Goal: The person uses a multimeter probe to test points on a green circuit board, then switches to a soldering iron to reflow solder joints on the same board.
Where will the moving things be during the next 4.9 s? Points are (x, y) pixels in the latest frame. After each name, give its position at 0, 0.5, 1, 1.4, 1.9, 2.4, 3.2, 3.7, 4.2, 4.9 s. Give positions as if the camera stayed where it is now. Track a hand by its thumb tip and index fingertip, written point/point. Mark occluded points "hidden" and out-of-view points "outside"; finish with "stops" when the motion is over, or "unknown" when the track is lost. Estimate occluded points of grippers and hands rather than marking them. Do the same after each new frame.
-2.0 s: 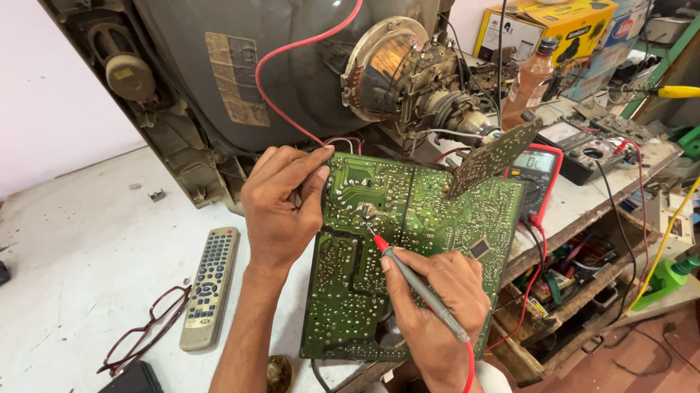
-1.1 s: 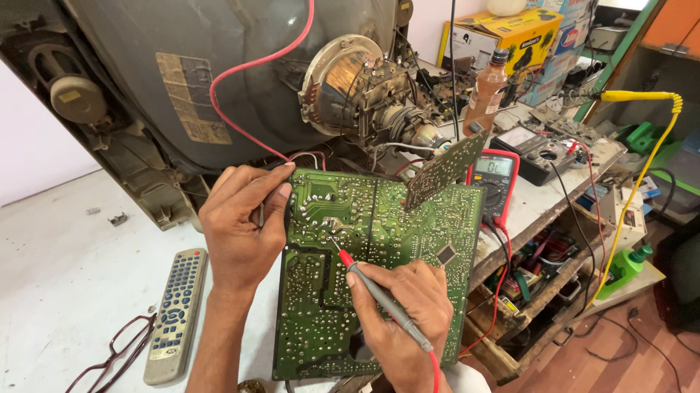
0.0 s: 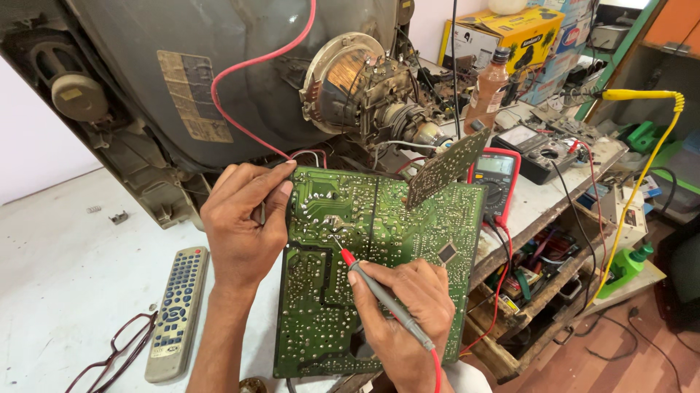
grey and red multimeter probe: (387, 299) (388, 300) (388, 300) (390, 299) (389, 299) (387, 299) (387, 297) (385, 295) (385, 295) (420, 321)
right hand: (353, 274)/(362, 264) (352, 274)/(361, 264) (353, 273)/(362, 263) (356, 273)/(365, 262) (355, 272)/(364, 261) (353, 272)/(363, 263) (352, 271)/(362, 262) (352, 270)/(361, 261) (352, 270)/(361, 261) (393, 284)/(404, 278)

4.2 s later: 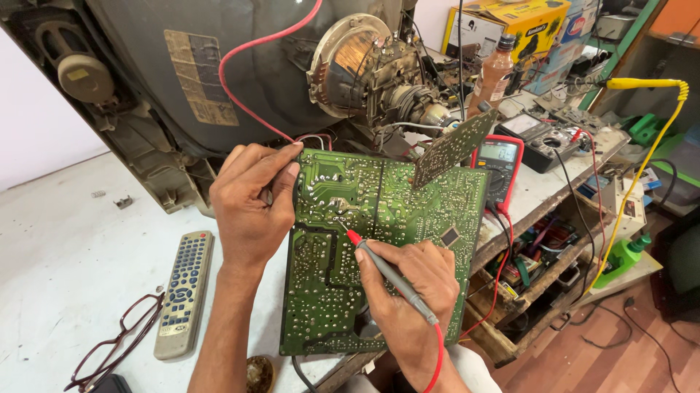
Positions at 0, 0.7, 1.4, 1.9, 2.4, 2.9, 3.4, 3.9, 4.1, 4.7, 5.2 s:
grey and red multimeter probe: (393, 276) (426, 302) (413, 314) (414, 311) (405, 312) (401, 312) (402, 317) (400, 315) (400, 315) (403, 315) (409, 319)
right hand: (359, 252)/(369, 243) (400, 266)/(410, 260) (385, 281)/(395, 272) (387, 279)/(395, 271) (378, 280)/(384, 273) (373, 280)/(380, 273) (373, 280)/(382, 278) (374, 283)/(383, 280) (374, 283)/(381, 281) (374, 281)/(381, 279) (381, 282)/(386, 278)

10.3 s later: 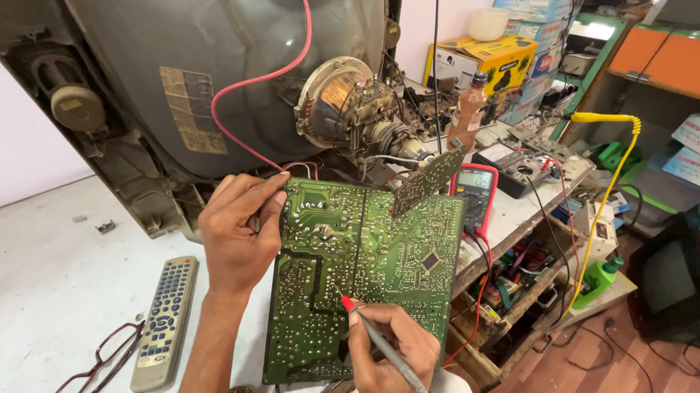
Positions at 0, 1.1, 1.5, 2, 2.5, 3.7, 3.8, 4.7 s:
grey and red multimeter probe: (385, 347) (389, 348) (390, 353) (397, 351) (401, 352) (403, 350) (406, 350) (399, 346)
right hand: (358, 315)/(362, 314) (360, 315)/(365, 312) (362, 320)/(367, 316) (368, 317)/(372, 314) (373, 315)/(378, 316) (377, 314)/(385, 316) (377, 316)/(383, 314) (379, 313)/(380, 306)

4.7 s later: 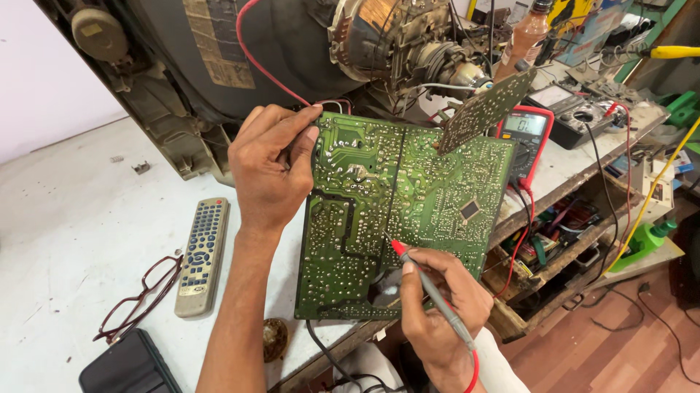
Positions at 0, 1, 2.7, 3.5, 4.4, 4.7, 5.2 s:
grey and red multimeter probe: (433, 294) (429, 304) (425, 314) (444, 309) (443, 306) stops
right hand: (412, 260)/(415, 252) (405, 271)/(402, 258) (398, 278)/(400, 271) (418, 269)/(418, 264) (417, 267)/(417, 262) stops

